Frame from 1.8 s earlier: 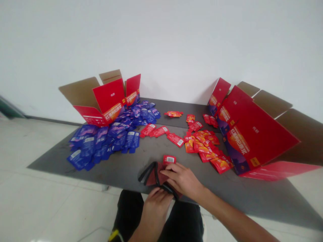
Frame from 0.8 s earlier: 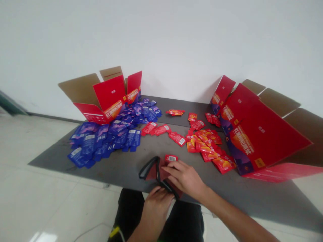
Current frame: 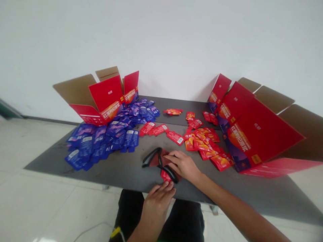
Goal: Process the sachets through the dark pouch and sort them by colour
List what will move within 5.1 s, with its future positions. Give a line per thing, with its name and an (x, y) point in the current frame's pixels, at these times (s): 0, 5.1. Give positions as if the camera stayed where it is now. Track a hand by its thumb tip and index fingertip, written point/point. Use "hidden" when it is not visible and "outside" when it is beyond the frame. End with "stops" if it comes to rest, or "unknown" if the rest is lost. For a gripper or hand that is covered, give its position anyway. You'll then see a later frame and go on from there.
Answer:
red sachet: (146, 128) (172, 170)
left hand: (170, 195)/(177, 191) (171, 169)/(165, 155)

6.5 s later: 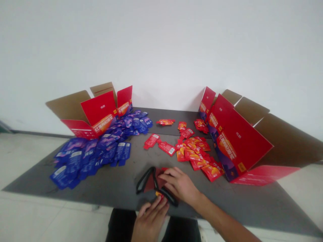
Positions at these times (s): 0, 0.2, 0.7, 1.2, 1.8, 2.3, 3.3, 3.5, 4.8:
dark brown pouch with black trim: (157, 183) (161, 166) (161, 165) (161, 167) (155, 192) (154, 195) (158, 182) (164, 163) (176, 166)
red sachet: (160, 195) (164, 187) (164, 187) (164, 189) (166, 175) (167, 175) (162, 189) (164, 185) (165, 182)
left hand: (165, 214)/(169, 207) (166, 214)/(169, 206) (166, 212)/(169, 207) (164, 211)/(169, 208) (164, 211)/(167, 209) (163, 210)/(168, 209) (164, 210)/(169, 207) (165, 210)/(169, 206) (166, 204)/(168, 199)
right hand: (164, 184)/(159, 177) (167, 173)/(162, 166) (168, 171)/(163, 164) (168, 174)/(163, 166) (166, 187)/(159, 179) (166, 188)/(159, 182) (166, 184)/(160, 177) (170, 168)/(166, 161) (184, 171)/(180, 162)

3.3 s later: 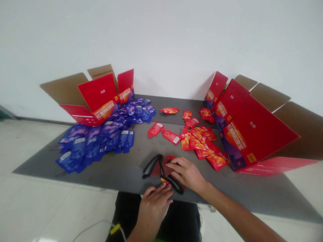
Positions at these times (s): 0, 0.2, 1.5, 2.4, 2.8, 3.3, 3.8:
dark brown pouch with black trim: (163, 170) (169, 151) (182, 156) (207, 173) (177, 170) (162, 158) (161, 156)
red sachet: (167, 176) (170, 173) (170, 170) (170, 166) (166, 176) (166, 174) (167, 173)
left hand: (169, 196)/(174, 193) (170, 196)/(174, 193) (172, 191)/(174, 186) (164, 176)/(164, 161) (169, 205)/(174, 192) (165, 199)/(173, 193) (166, 198)/(174, 193)
right hand: (171, 172)/(165, 165) (175, 157)/(171, 150) (191, 160)/(187, 151) (214, 175)/(213, 170) (187, 174)/(182, 166) (171, 163)/(165, 157) (169, 160)/(164, 154)

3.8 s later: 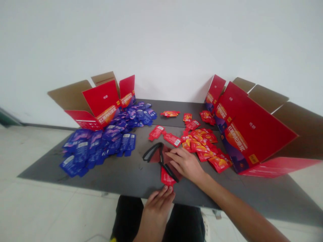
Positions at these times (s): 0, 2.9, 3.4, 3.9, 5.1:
dark brown pouch with black trim: (163, 158) hidden hidden hidden (180, 180)

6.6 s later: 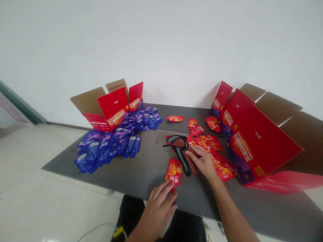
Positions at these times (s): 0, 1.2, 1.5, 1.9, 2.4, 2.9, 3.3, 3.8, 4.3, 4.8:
dark brown pouch with black trim: (182, 152) (168, 162) (169, 156) (168, 158) (171, 154) (169, 159) (162, 177) (164, 167) (174, 152) (208, 180)
red sachet: (174, 172) (172, 178) (173, 174) (173, 175) (174, 173) (174, 175) (176, 164) (171, 182) (174, 174) (176, 171)
left hand: (174, 204)/(178, 193) (181, 214)/(180, 195) (181, 213)/(179, 194) (181, 214)/(179, 194) (182, 215)/(179, 194) (181, 215)/(179, 194) (181, 214)/(179, 196) (181, 213)/(178, 195) (181, 209)/(179, 194) (181, 184)/(174, 168)
right hand: (188, 152)/(185, 149) (176, 166)/(170, 160) (176, 161)/(172, 156) (175, 163)/(171, 158) (177, 159)/(174, 155) (175, 161)/(172, 156) (171, 177)/(165, 171) (174, 169)/(168, 163) (181, 155)/(177, 149) (216, 187)/(215, 180)

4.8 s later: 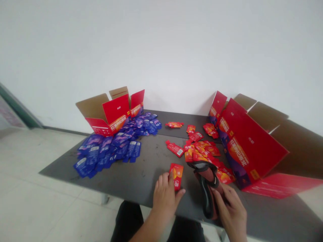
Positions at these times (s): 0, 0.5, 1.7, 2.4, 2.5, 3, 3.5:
dark brown pouch with black trim: (207, 184) (208, 185) (159, 182) (169, 157) (165, 165) (167, 159) (168, 157)
red sachet: (176, 175) (174, 171) (171, 168) (168, 178) (168, 182) (168, 180) (169, 177)
left hand: (181, 188)/(174, 173) (169, 182)/(169, 167) (174, 212)/(173, 200) (173, 211)/(174, 198) stops
right hand: (215, 190)/(214, 184) (216, 192)/(215, 186) (168, 180)/(164, 173) (174, 162)/(171, 157) (173, 169)/(168, 162) (173, 163)/(170, 158) (173, 160)/(170, 156)

